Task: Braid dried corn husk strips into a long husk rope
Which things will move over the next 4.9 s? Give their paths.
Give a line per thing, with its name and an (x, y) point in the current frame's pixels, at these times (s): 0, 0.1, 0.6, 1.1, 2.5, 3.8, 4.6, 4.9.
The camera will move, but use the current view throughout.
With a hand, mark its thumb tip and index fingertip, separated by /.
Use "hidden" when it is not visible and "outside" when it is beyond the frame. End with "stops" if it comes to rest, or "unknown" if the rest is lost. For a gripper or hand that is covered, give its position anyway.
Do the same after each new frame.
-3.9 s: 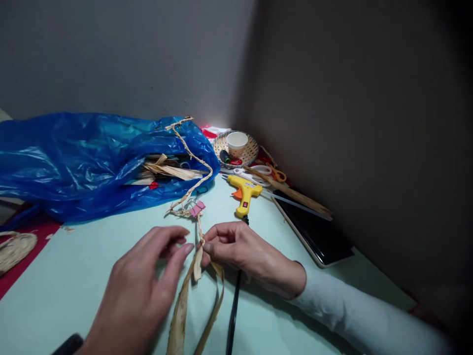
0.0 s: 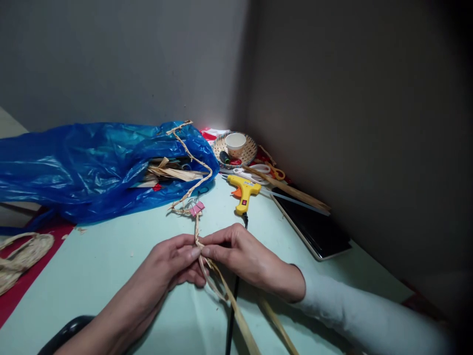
left hand: (204, 246)/(206, 245) (209, 251)/(212, 246) (203, 252)/(203, 261) (204, 249)/(195, 264) (199, 256)/(202, 268) (198, 250)/(193, 268) (194, 267)/(195, 262) (207, 248)/(205, 257)
right hand: (204, 251)/(200, 269) (205, 251)/(197, 268) (208, 251)/(207, 257) (211, 249)/(212, 255) (199, 250)/(198, 268) (201, 253)/(203, 267) (203, 254)/(201, 271) (203, 255)/(192, 276)

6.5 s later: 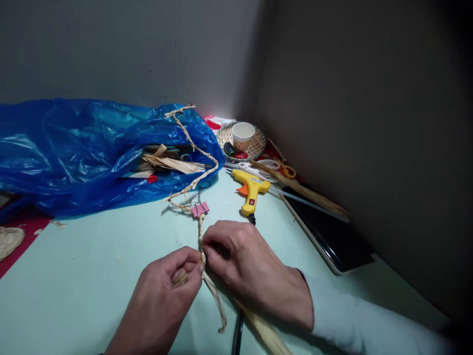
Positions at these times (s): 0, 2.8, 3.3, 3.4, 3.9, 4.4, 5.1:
long dried corn husk strip: (309, 194) (302, 174) (295, 183) (300, 184) (364, 314) (274, 349) (220, 268)
right hand: (211, 251)/(210, 261) (303, 163)/(290, 164) (296, 164)/(290, 159) (303, 157)/(295, 159) (281, 211)/(267, 170) (230, 274)/(239, 292) (223, 292)/(227, 299)

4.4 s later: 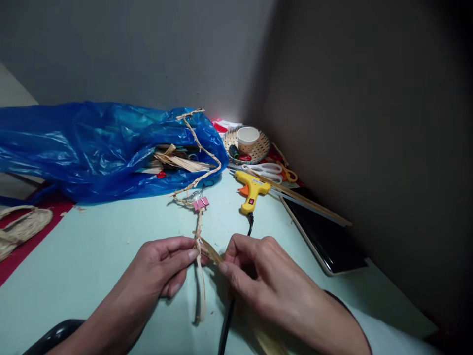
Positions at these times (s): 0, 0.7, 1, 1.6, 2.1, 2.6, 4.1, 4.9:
long dried corn husk strip: (259, 330) (215, 259) (212, 255) (209, 256) (243, 350) outside hidden hidden
left hand: (203, 246)/(205, 250) (203, 246)/(209, 250) (202, 249)/(209, 254) (205, 249)/(206, 249) (206, 255)/(209, 254) (201, 254)/(206, 256) (192, 254)/(186, 245) (185, 300)/(205, 269)
right hand: (223, 260)/(230, 277) (216, 277)/(220, 285) (215, 285)/(204, 274) (214, 258)/(212, 270) (203, 271)/(201, 291) (185, 287)/(191, 281) (195, 260)/(195, 283) (197, 260)/(197, 288)

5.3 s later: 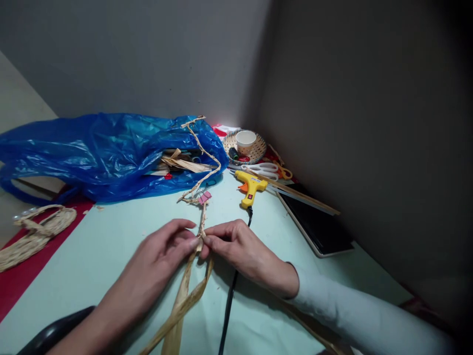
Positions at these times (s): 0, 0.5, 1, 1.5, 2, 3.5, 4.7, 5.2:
left hand: (201, 237)/(202, 238) (206, 244)/(213, 245) (209, 240)/(203, 257) (209, 247)/(206, 260) (204, 243)/(202, 255) (194, 271)/(204, 265) (211, 242)/(209, 243) (212, 246)/(207, 256)
right hand: (206, 242)/(203, 262) (212, 245)/(210, 264) (211, 246)/(215, 263) (219, 267)/(210, 269) (210, 234)/(208, 241) (204, 247)/(221, 264) (214, 254)/(206, 272) (211, 287)/(204, 280)

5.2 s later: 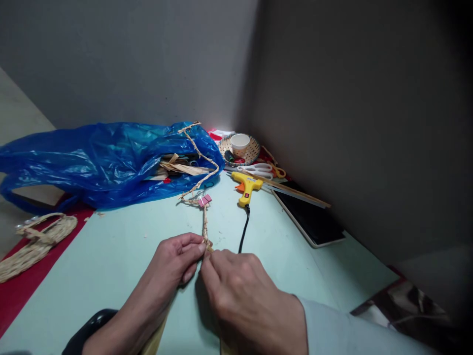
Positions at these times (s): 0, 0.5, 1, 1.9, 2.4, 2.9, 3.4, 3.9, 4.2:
left hand: (212, 243)/(208, 253) (214, 252)/(207, 244) (203, 245)/(201, 249) (212, 268)/(215, 270) (214, 248)/(206, 243) (213, 244)/(209, 256) (215, 251)/(213, 259) (214, 254)/(213, 254) (216, 257)/(212, 260)
right hand: (213, 281)/(206, 276) (202, 245)/(205, 257) (211, 244)/(216, 261) (208, 247)/(214, 265) (208, 249)/(208, 266) (205, 256)/(207, 262) (222, 292)/(213, 294) (212, 254)/(213, 240) (216, 255)/(210, 266)

